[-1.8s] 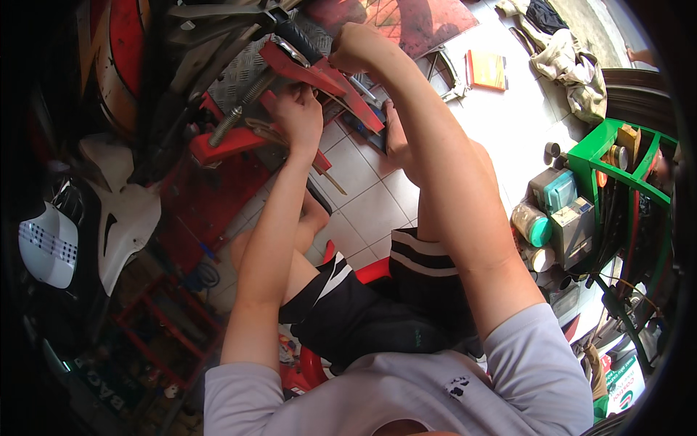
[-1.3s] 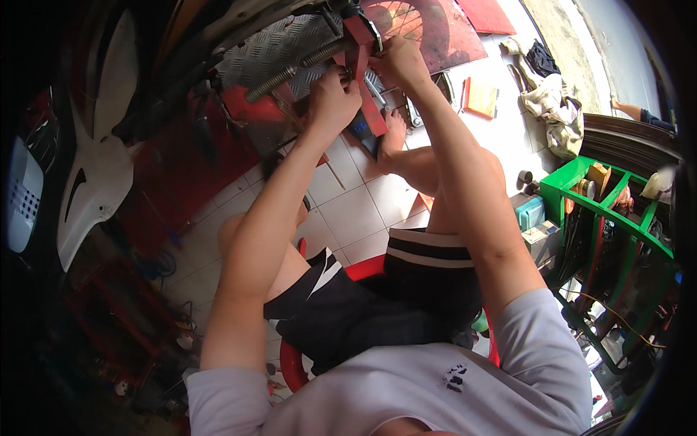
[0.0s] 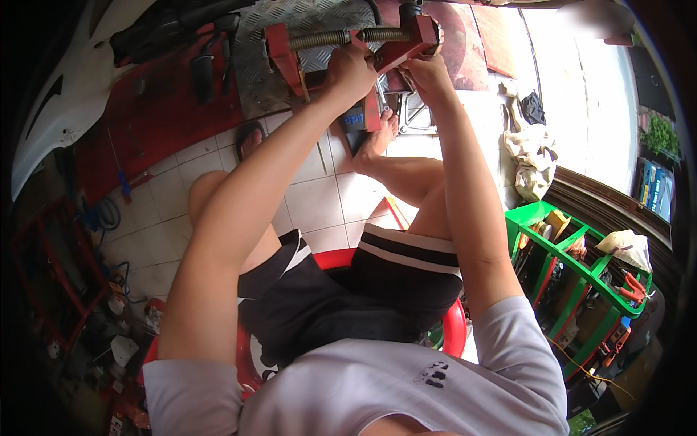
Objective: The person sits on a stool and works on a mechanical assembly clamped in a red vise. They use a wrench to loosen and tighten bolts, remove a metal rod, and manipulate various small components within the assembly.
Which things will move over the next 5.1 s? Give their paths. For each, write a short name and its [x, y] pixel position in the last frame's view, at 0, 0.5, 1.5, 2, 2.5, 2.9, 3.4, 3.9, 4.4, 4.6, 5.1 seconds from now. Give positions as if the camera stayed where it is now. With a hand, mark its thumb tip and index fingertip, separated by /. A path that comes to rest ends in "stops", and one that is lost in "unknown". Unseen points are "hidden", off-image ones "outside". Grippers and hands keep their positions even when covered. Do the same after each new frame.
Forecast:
right hand: [402, 55]/[398, 50] [401, 55]/[398, 58] [397, 57]/[399, 63] [394, 53]/[394, 59] [391, 53]/[397, 61] [393, 54]/[395, 61] [400, 49]/[395, 62] [399, 43]/[391, 65] [397, 50]/[392, 68] [394, 52]/[389, 64] [389, 55]/[389, 56]

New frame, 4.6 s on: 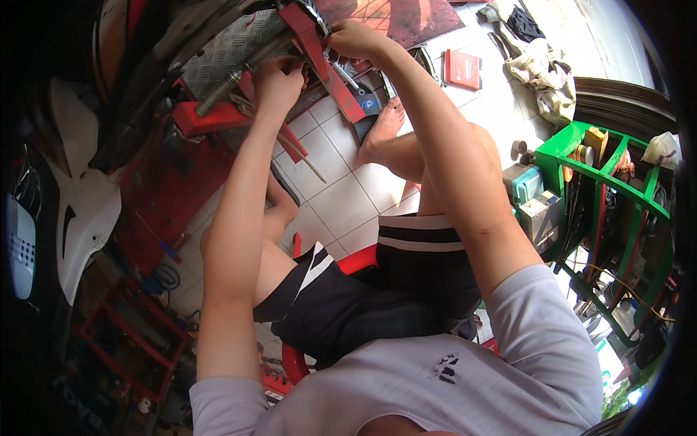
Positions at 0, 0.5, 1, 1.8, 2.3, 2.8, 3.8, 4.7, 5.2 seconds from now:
curved brass-colored link bar: hidden hidden hidden hidden [354, 119] [366, 126] hidden [353, 113] [326, 94]
left hand: [303, 59]/[306, 67] [303, 58]/[306, 66] [302, 60]/[304, 57] [325, 66]/[312, 63] [323, 66]/[317, 69] [324, 67]/[325, 73] [327, 68]/[316, 67] [336, 70]/[317, 70] [346, 158]/[337, 157]
right hand: [324, 41]/[329, 54] [320, 47]/[325, 46] [319, 47]/[325, 49] [323, 47]/[329, 49] [322, 44]/[331, 44] [323, 46]/[335, 52] [329, 45]/[340, 53] [342, 37]/[346, 48] [353, 33]/[355, 37]

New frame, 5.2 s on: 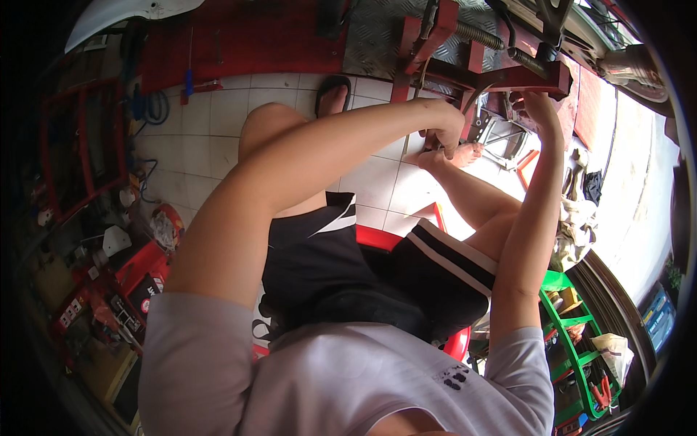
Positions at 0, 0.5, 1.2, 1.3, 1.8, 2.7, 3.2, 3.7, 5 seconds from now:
metal bracket with cylinder: hidden hidden hidden hidden hidden hidden hidden [523, 123] [447, 173]
left hand: [446, 158]/[437, 149] [353, 106]/[353, 104] [362, 72]/[354, 66] [366, 66]/[357, 58] [385, 60]/[382, 54] [375, 62]/[379, 53] [371, 94]/[376, 83] [380, 87]/[384, 72] [411, 145]/[421, 150]
right hand: [521, 88]/[516, 89] [520, 88]/[516, 93] [524, 95]/[519, 98] [527, 108]/[520, 111] [494, 114]/[488, 119] [523, 102]/[537, 104] [511, 99]/[520, 93] [529, 147]/[531, 123] [455, 176]/[456, 165]

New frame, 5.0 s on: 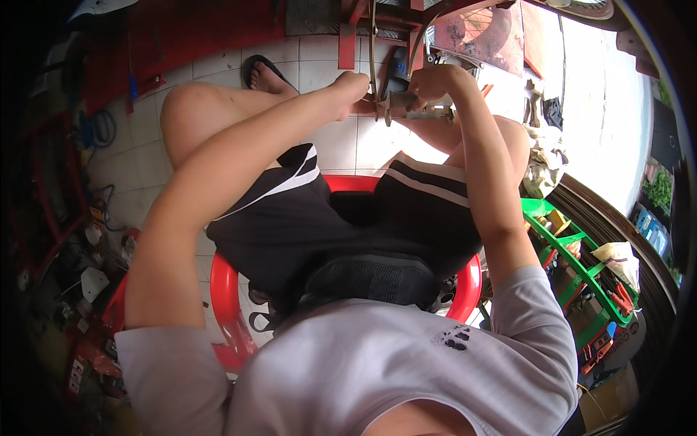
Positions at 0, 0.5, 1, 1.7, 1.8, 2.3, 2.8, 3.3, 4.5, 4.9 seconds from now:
long brass-colored link bar: [372, 60] [372, 77] [372, 80] [374, 80] [373, 81] [370, 79] [369, 81] [372, 85] [370, 75] [367, 78]
metal bracket with cylinder: [407, 107] [400, 122] [403, 123] [404, 119] [404, 119] [402, 123] [397, 127] [395, 127] [381, 124] [376, 123]
left hand: [365, 87]/[375, 91] [374, 109]/[379, 117] [368, 106]/[374, 113] [372, 102]/[376, 113] [370, 101]/[374, 114] [369, 101]/[373, 111] [372, 101]/[373, 116] [373, 104]/[373, 133] [368, 106]/[378, 121] [339, 68]/[329, 80]
right hand: [416, 108]/[414, 99] [417, 123]/[405, 115] [427, 126]/[412, 117] [426, 119]/[414, 109] [425, 118]/[412, 108] [423, 126]/[411, 111] [416, 135]/[409, 125] [410, 130]/[404, 121] [394, 137]/[400, 133] [395, 133]/[406, 136]

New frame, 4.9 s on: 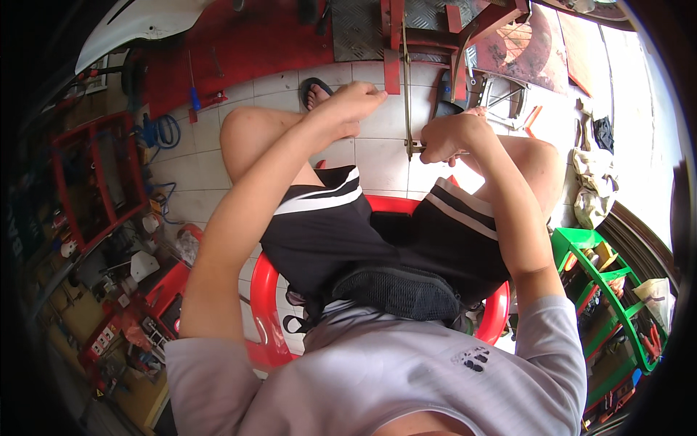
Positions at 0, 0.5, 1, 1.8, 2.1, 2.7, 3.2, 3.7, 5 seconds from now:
long brass-colored link bar: [407, 104] [402, 105] [402, 101] [401, 101] [405, 106] [404, 95] [403, 85] [396, 86] [403, 86]
metal bracket with cylinder: [418, 147] [411, 154] [411, 153] [410, 152] [417, 145] [418, 134] [410, 120] stops
left hand: [383, 94]/[377, 105] [323, 51]/[319, 44] [318, 50]/[315, 48] [315, 50]/[311, 46] [342, 61]/[341, 58] [404, 115]/[410, 122] [400, 105]/[403, 107] [394, 105]/[396, 108] [397, 104]/[397, 101]
right hand: [434, 158]/[447, 160] [440, 162]/[446, 163] [442, 161]/[443, 161] [428, 167]/[439, 161] [432, 166]/[443, 150] [422, 162]/[431, 132] [412, 134]/[418, 110] [420, 136]/[412, 118] [406, 117]/[401, 106]

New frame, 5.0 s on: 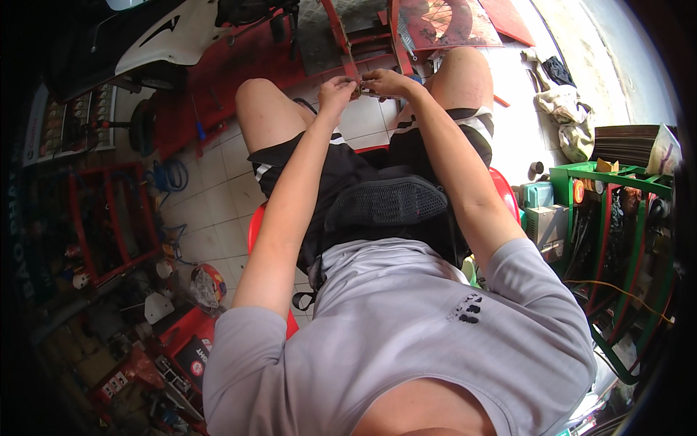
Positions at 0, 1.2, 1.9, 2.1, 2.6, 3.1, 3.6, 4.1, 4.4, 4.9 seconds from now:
metal bracket with cylinder: [365, 88] [375, 88] [378, 89] [382, 86] [378, 88] stops
left hand: [354, 79]/[354, 79] [347, 69]/[365, 79] stops
right hand: [362, 84]/[359, 83] [374, 79]/[382, 76] [379, 77]/[377, 75] [374, 76]/[376, 71] [376, 87]/[372, 81] stops

